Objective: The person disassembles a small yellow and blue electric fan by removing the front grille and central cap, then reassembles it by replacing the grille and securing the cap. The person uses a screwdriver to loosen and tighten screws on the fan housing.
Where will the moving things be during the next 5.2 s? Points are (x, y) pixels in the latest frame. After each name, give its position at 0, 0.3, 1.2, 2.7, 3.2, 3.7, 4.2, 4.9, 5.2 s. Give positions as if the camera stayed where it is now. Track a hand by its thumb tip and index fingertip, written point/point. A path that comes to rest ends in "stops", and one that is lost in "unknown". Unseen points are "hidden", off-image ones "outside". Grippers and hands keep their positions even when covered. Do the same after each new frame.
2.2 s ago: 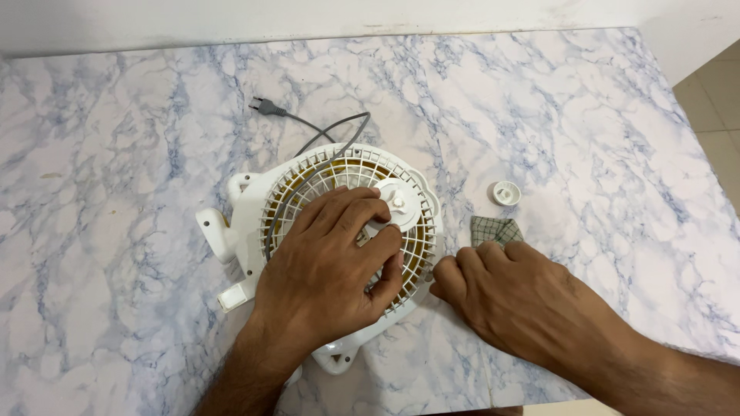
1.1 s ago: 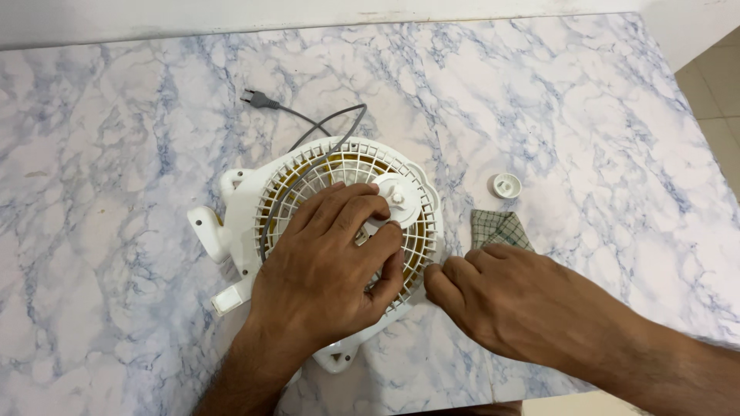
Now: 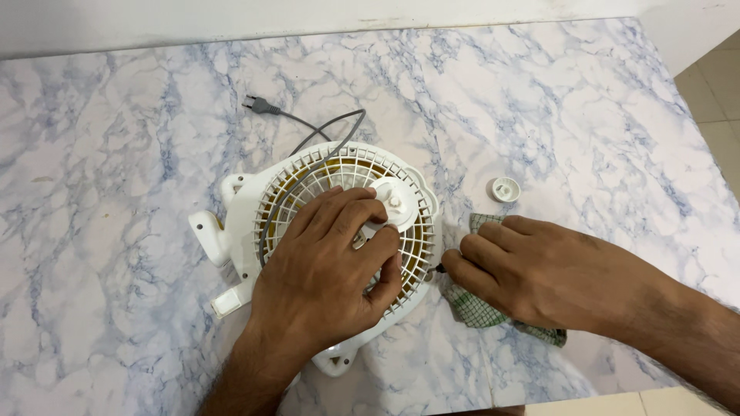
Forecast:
black-handled screwdriver: (442, 268) (441, 274) (475, 265) (460, 275) (458, 276) (455, 277) (441, 272) (442, 275) (501, 251)
left hand: (394, 255)/(388, 241) (394, 256)/(389, 242) (399, 258)/(392, 242) (399, 262)/(391, 246) (399, 260)/(392, 244) (399, 260)/(389, 245) (401, 262)/(391, 247) (403, 257)/(395, 239) (400, 238)/(386, 229)
right hand: (493, 278)/(452, 249) (462, 292)/(471, 270) (490, 289)/(469, 251) (496, 287)/(467, 265) (460, 312)/(500, 291) (467, 297)/(451, 280) (501, 297)/(454, 256) (439, 300)/(470, 289) (504, 268)/(524, 258)

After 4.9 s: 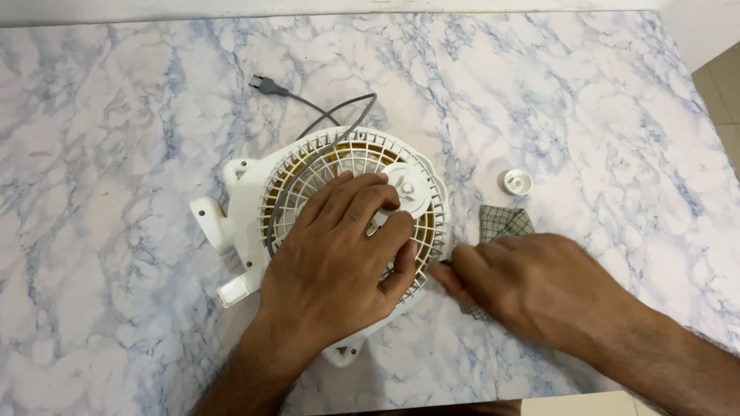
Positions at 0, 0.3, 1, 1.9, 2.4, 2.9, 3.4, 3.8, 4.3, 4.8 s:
yellow, blue and white electric fan: (345, 228) (338, 226) (327, 223) (337, 219) (337, 220) (340, 222) (341, 224) (342, 232) stops
black-handled screwdriver: (446, 263) (507, 240) (436, 311) (445, 315) (443, 316) (434, 324) (425, 332) (417, 338) (532, 238) hidden
left hand: (408, 244)/(401, 225) (405, 224)/(391, 215) (422, 201)/(398, 189) (413, 219)/(402, 193) (413, 218)/(400, 195) (413, 222)/(404, 197) (418, 226)/(407, 197) (423, 232)/(404, 203) (426, 272)/(404, 214) (402, 324)/(406, 274)
right hand: (442, 288)/(474, 278) (511, 258)/(531, 248) (484, 339)/(444, 303) (481, 354)/(432, 314) (479, 358)/(433, 314) (438, 390)/(417, 346) (440, 373)/(431, 338) (424, 370)/(444, 350) (519, 245)/(531, 234) (465, 258)/(451, 226)

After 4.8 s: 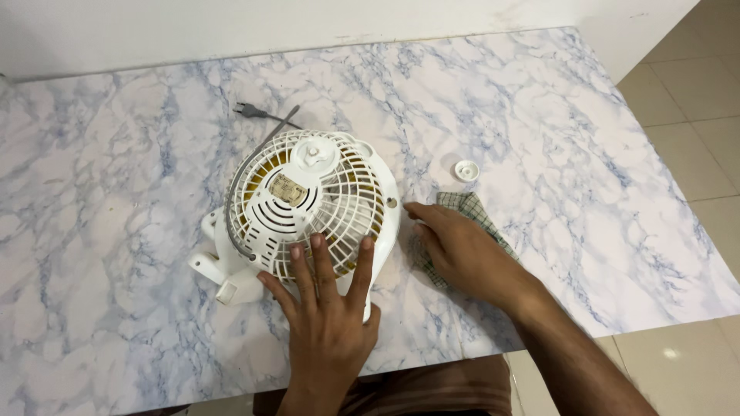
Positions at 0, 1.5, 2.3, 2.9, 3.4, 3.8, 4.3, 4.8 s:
yellow, blue and white electric fan: (310, 215) (305, 176) (281, 173) stops
round white plastic cap: (466, 171) (466, 171) (466, 171) (466, 171) (466, 175) (408, 231) (350, 284) (376, 247)
left hand: (374, 298)/(368, 246) (250, 295)/(225, 257) (215, 269)/(185, 237) (279, 312)/(273, 289) (344, 311)/(353, 288) (345, 310)/(351, 288) (348, 299)/(345, 277) (345, 291)/(346, 272)
right hand: (421, 232)/(410, 208) (377, 177)/(381, 134) (339, 225)/(382, 143) (473, 175)/(459, 161) (467, 198)/(466, 160) (408, 261)/(399, 222) (354, 304)/(341, 270) (372, 264)/(379, 236)

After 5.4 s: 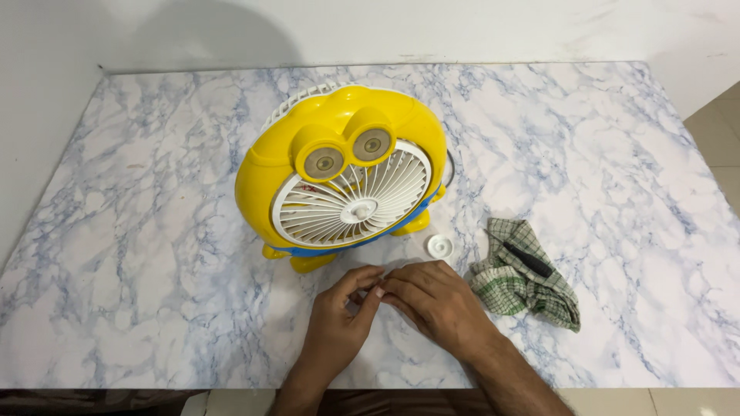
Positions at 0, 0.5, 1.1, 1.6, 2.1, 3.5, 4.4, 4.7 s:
yellow, blue and white electric fan: (343, 176) (343, 176) (352, 173) (358, 169) (361, 171) (359, 214) (353, 205) (350, 204)
left hand: (379, 291)/(380, 270) (339, 250)/(331, 234) (357, 175)/(301, 96) (353, 172)/(299, 72) (322, 199)/(295, 149) (302, 292)/(269, 223) (295, 259)/(279, 218) (294, 260)/(276, 215)
right hand: (388, 303)/(386, 285) (389, 293)/(393, 282) (419, 262)/(421, 249) (443, 240)/(433, 239) (448, 244)/(434, 234) (450, 236)/(438, 235) (447, 257)/(443, 257) (447, 256)/(439, 257)

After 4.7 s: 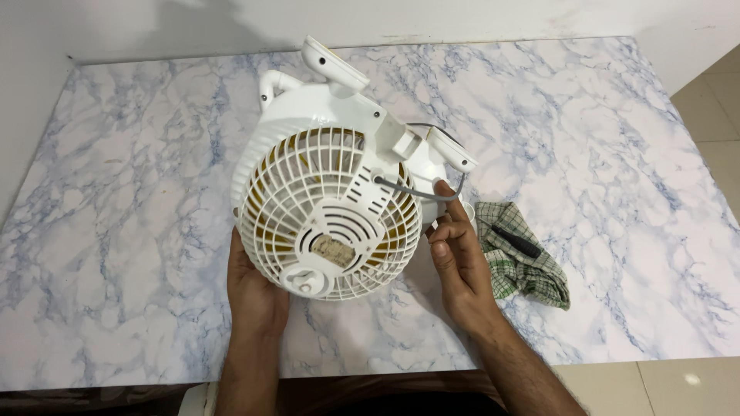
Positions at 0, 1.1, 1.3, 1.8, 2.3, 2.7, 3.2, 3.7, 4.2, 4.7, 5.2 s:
yellow, blue and white electric fan: (335, 191) (341, 190) (337, 194) (303, 216) (305, 221) (312, 227) (318, 226) (312, 226) (316, 214) stops
left hand: (280, 252)/(258, 206) (243, 242)/(249, 207) (236, 240)/(245, 209) (198, 227)/(214, 201) (215, 184)/(238, 173) (249, 156)/(270, 158) (241, 166)/(236, 143) (385, 276)/(344, 212) (369, 276)/(368, 224) (383, 292)/(373, 235) (382, 292)/(373, 233)
right hand: (437, 242)/(429, 243) (436, 225)/(428, 231) (428, 228)/(418, 234) (412, 263)/(402, 263) (421, 240)/(419, 244) (411, 254)/(409, 255) (399, 276)/(398, 276) (463, 237)/(466, 243) (418, 243)/(421, 239) (409, 286)/(408, 281) (389, 287)/(387, 267)

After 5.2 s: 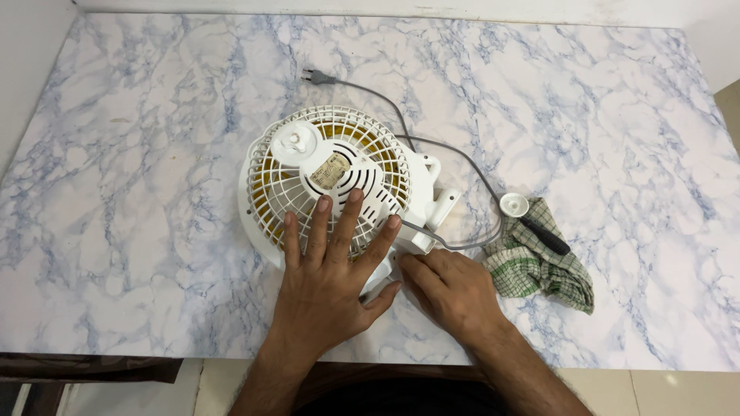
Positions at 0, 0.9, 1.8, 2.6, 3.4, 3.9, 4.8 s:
right hand: (405, 278)/(405, 258) (411, 274)/(410, 256) (418, 268)/(410, 246) (406, 272)/(405, 252) (415, 269)/(405, 251) (410, 272)/(408, 249) (547, 243)/(557, 232)

